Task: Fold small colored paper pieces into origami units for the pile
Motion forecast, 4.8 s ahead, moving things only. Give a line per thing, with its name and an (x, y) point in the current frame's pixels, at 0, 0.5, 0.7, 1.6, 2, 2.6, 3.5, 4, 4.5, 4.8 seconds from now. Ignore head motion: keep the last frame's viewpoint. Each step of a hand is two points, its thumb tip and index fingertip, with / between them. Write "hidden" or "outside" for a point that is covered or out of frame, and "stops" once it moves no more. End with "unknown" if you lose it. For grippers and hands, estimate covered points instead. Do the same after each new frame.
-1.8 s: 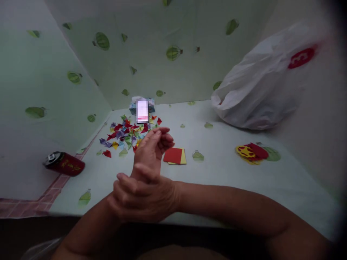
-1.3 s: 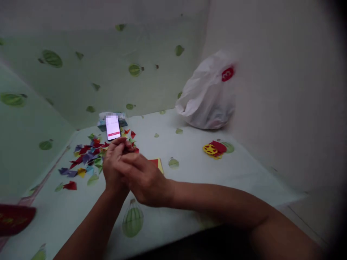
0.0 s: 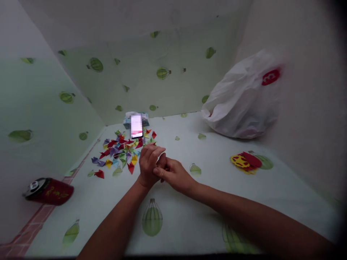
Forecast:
left hand: (162, 153)/(167, 152) (164, 156)/(168, 155) (165, 157)/(169, 157) (166, 157)/(170, 157) (166, 158)/(170, 157) (167, 158)/(170, 158) (165, 158)/(170, 157) (164, 157)/(168, 155) stops
right hand: (151, 171)/(159, 172) (151, 175)/(160, 171) (151, 179)/(155, 172) (150, 179)/(154, 171) (150, 180)/(153, 169) (150, 181)/(154, 172) (152, 178)/(154, 167) (152, 174)/(156, 168) (153, 169)/(159, 167) (154, 165)/(155, 168)

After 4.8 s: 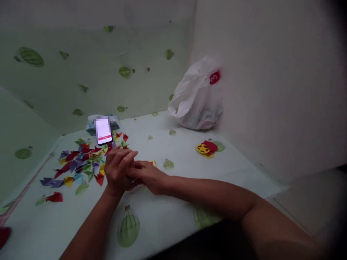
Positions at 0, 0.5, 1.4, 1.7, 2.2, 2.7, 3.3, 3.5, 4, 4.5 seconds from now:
left hand: (134, 159)/(138, 155) (137, 161)/(140, 156) (115, 151)/(114, 150) (118, 152)/(116, 151) (122, 152)/(122, 151) unknown
right hand: (120, 171)/(124, 174) (119, 172)/(127, 172) (119, 204)/(107, 194) (118, 207)/(102, 204) (120, 199)/(110, 190) (119, 200)/(109, 191) (118, 208)/(112, 210) (118, 199)/(112, 194) (117, 202)/(111, 204) (118, 208)/(108, 211)

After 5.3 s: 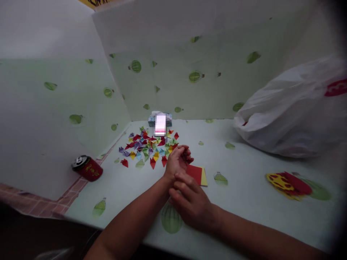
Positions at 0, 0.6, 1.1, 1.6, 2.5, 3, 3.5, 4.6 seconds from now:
right hand: (176, 191)/(170, 187) (169, 197)/(165, 176) unknown

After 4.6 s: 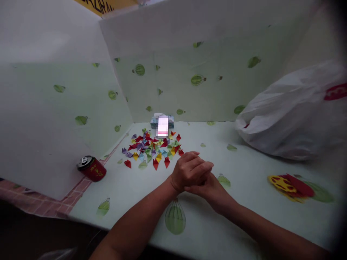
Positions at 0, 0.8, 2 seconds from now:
left hand: (207, 166)/(212, 168) (212, 171)/(216, 173) (191, 151)/(192, 147)
right hand: (183, 188)/(190, 184) (185, 191)/(187, 176) (203, 179)/(201, 161)

